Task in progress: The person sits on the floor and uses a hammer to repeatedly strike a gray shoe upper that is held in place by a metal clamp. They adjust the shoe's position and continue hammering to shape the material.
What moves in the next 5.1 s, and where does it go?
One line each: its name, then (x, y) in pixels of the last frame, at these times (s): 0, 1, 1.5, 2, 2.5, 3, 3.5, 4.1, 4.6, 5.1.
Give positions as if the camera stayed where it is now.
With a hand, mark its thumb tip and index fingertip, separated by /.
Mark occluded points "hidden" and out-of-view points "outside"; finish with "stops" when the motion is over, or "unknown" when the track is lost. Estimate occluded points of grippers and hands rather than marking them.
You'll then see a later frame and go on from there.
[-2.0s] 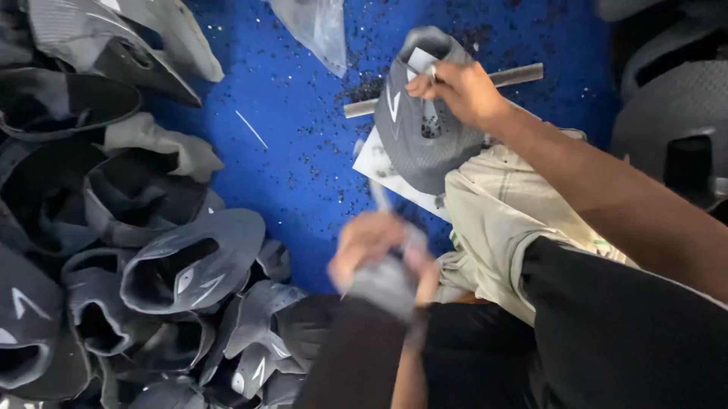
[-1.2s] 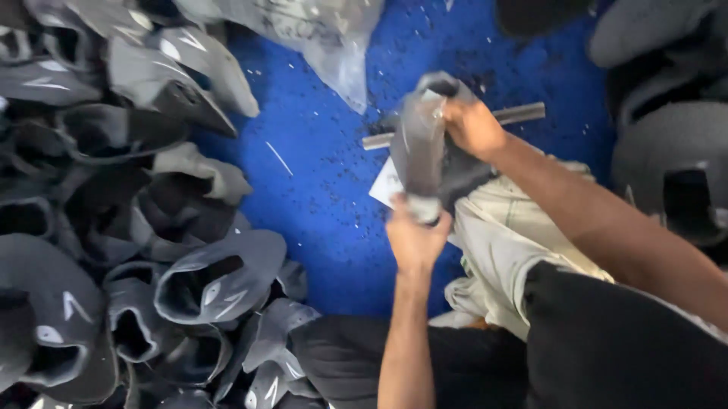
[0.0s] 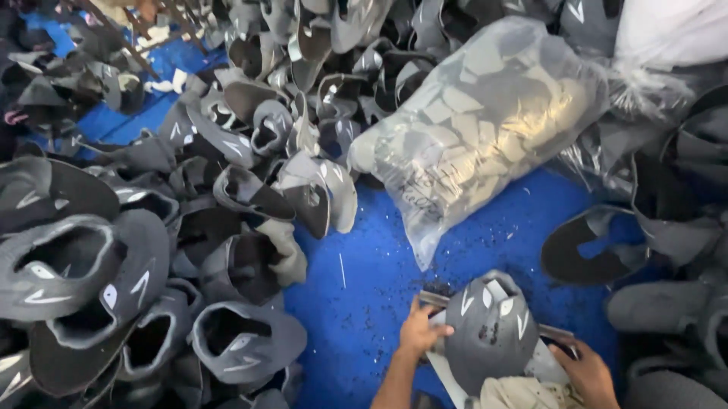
flat metal bar hammer with wrapped handle: hidden hidden outside outside outside outside (511, 355) (487, 367) (493, 357) (495, 386)
small metal hole punch: hidden hidden hidden hidden (516, 335) (483, 315) (479, 321) (495, 306) (475, 332) (488, 302)
gray shoe upper with white marks: (491, 329) (491, 329) (491, 329) (491, 329) (491, 329) (491, 329) (509, 323) stops
left hand: (452, 333)/(433, 300) (442, 374)/(422, 337) unknown
right hand: (553, 348)/(562, 341) (487, 400)/(483, 402) (496, 399)/(491, 400) (499, 408)/outside (505, 343)/(501, 344) (477, 319)/(476, 317) (476, 329)/(474, 325) (487, 306)/(483, 310) (479, 332)/(470, 321) (486, 311)/(480, 311)

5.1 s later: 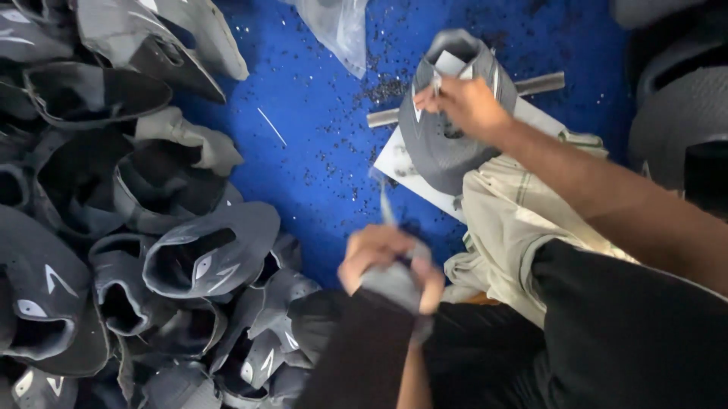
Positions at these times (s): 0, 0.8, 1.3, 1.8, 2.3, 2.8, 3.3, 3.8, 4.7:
flat metal bar hammer with wrapped handle: (370, 335) (427, 180) (433, 136) (428, 281) (428, 281) (428, 281) (428, 281) (428, 281) (422, 283)
small metal hole punch: (437, 86) (445, 71) (497, 59) (546, 48) outside (455, 192) hidden hidden (459, 110)
gray shoe upper with white marks: (548, 5) (548, 5) (548, 5) (548, 5) outside (511, 162) outside (474, 125) (471, 122)
left hand: (431, 246)/(400, 248) (442, 216)/(420, 209) (438, 195)/(407, 179) (405, 185)/(374, 174) (253, 220)/(249, 215) (433, 205)/(408, 186) (383, 63)/(409, 9) (441, 191)/(464, 163) (444, 313)/(409, 279)
right hand: (437, 99)/(430, 102) (447, 84)/(431, 79) (442, 83)/(425, 76) (527, 59)/(518, 53) outside (449, 189)/(452, 170) outside (520, 160)/(479, 132) (456, 125)/(453, 124)

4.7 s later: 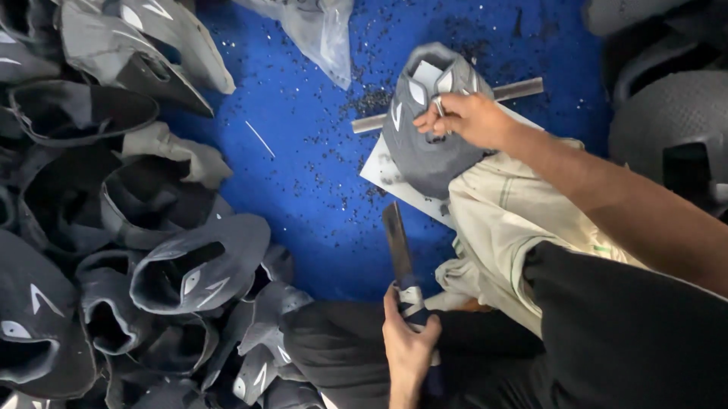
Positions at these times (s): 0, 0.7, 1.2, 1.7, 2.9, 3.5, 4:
flat metal bar hammer with wrapped handle: (406, 284) (387, 213) (417, 184) (416, 169) (421, 147) (310, 396) (333, 214)
small metal hole punch: (439, 110) (450, 83) (443, 113) (436, 105) hidden (412, 108) (415, 95)
left hand: (431, 312)/(396, 280) (432, 249)/(405, 245) (443, 230)/(416, 221) (434, 213)/(408, 200) (438, 202)/(408, 186) (404, 316)/(346, 312) (410, 246)/(383, 249)
right hand: (437, 125)/(434, 124) (441, 95)/(436, 99) (444, 119)/(431, 117) (442, 106)/(426, 106) (438, 77)/(426, 73) (409, 117)/(405, 120) (409, 98)/(405, 104)

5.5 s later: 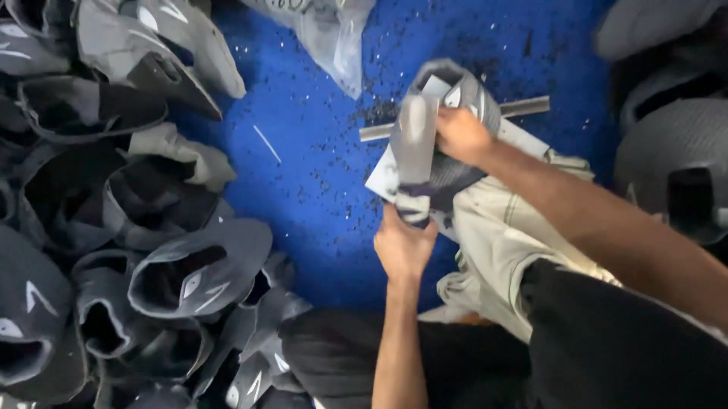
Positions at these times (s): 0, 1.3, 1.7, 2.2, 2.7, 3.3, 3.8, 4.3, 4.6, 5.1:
flat metal bar hammer with wrapped handle: (415, 165) (449, 285) (449, 285) (449, 285) (449, 285) (431, 269) (429, 305) (385, 349) (405, 216) (444, 191)
small metal hole punch: hidden (536, 21) hidden hidden hidden (494, 98) (456, 130) (454, 148) (468, 90) (456, 109)
gray shoe upper with white marks: (446, 136) (429, 27) (388, 107) (335, 211) (279, 321) stops
gray shoe upper with white marks: hidden outside outside (443, 80) (446, 142) (447, 138) (447, 139) (445, 139) (439, 135) (447, 131)
left hand: (426, 220)/(401, 218) (364, 89)/(348, 86) (375, 205)/(359, 180) (405, 91)/(399, 76) (426, 208)/(448, 180) (450, 302)/(421, 262) (446, 322)/(408, 282) (448, 266)/(408, 247) (438, 254)/(418, 250) (449, 243)/(425, 230)
right hand: (424, 122)/(416, 112) (536, 28)/(523, 11) (537, 69)/(521, 54) (457, 78)/(462, 35) (507, 187)/(471, 159) (481, 105)/(474, 104) (449, 134)/(447, 135) (453, 152)/(435, 145) (455, 105)/(447, 111) (451, 139)/(440, 132)

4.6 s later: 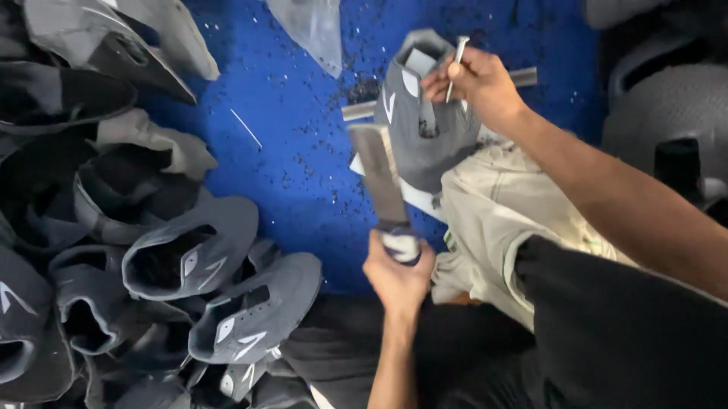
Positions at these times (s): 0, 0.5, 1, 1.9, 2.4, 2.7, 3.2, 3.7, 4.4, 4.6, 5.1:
flat metal bar hammer with wrapped handle: (384, 199) (426, 172) (416, 194) (300, 193) (384, 193) (262, 311) (350, 197) (364, 187) (318, 342) (397, 153) (352, 233)
small metal hole punch: (456, 66) (444, 87) (432, 106) (438, 49) (462, 15) (410, 104) (416, 73) (413, 74) (412, 68) (410, 70) (406, 76)
left hand: (424, 237)/(403, 233) (435, 225)/(411, 213) (431, 218)/(406, 211) (415, 225)/(378, 224) (416, 234)/(395, 228) (404, 285)/(378, 284) (405, 241)/(380, 241) (406, 229)/(383, 227) (397, 246)/(362, 246) (415, 206)/(391, 198) (406, 207)/(381, 196)
right hand: (442, 82)/(435, 88) (439, 119)/(427, 111) (432, 109)/(423, 106) (430, 48)/(424, 53) (445, 23)/(442, 29) (403, 118)/(399, 118) (407, 95)/(405, 101) (408, 91)/(401, 94) (405, 70)/(400, 73) (410, 102)/(402, 96) (405, 78)/(398, 76)

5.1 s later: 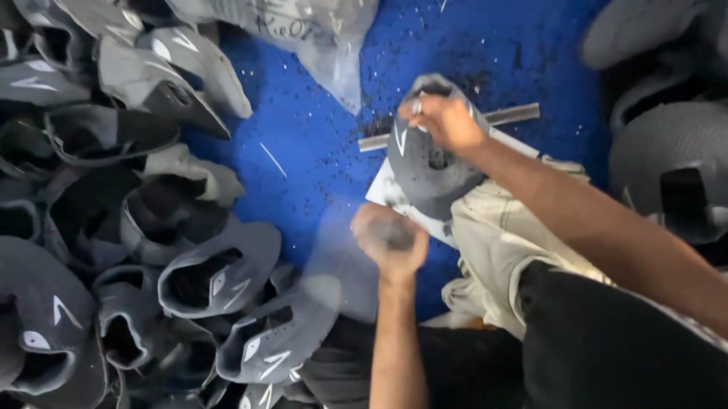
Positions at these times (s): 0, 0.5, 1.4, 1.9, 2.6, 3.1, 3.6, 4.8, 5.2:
flat metal bar hammer with wrapped handle: (370, 250) (439, 319) (439, 319) (439, 319) (439, 319) (439, 319) (417, 289) (442, 183) (401, 267)
small metal hole punch: (416, 108) (533, 87) outside hidden hidden (478, 123) (446, 136) hidden (449, 107)
patterned gray shoe upper with light blue lining: hidden hidden (670, 21) (424, 166) (438, 147) (439, 143) (443, 140) (443, 131) (443, 137)
left hand: (418, 227)/(395, 218) (393, 219)/(368, 210) (475, 286)/(456, 236) (391, 177)/(379, 167) (429, 231)/(439, 193) (439, 261)/(436, 222) (432, 331)/(397, 298) (451, 239)/(426, 232) (424, 266)/(388, 264)
right hand: (416, 110)/(409, 108) (516, 96)/(509, 88) (692, 72)/outside (485, 132)/(507, 89) (509, 191)/(478, 160) (469, 138)/(482, 139) (444, 143)/(440, 143) (451, 140)/(435, 133) (445, 110)/(442, 115)

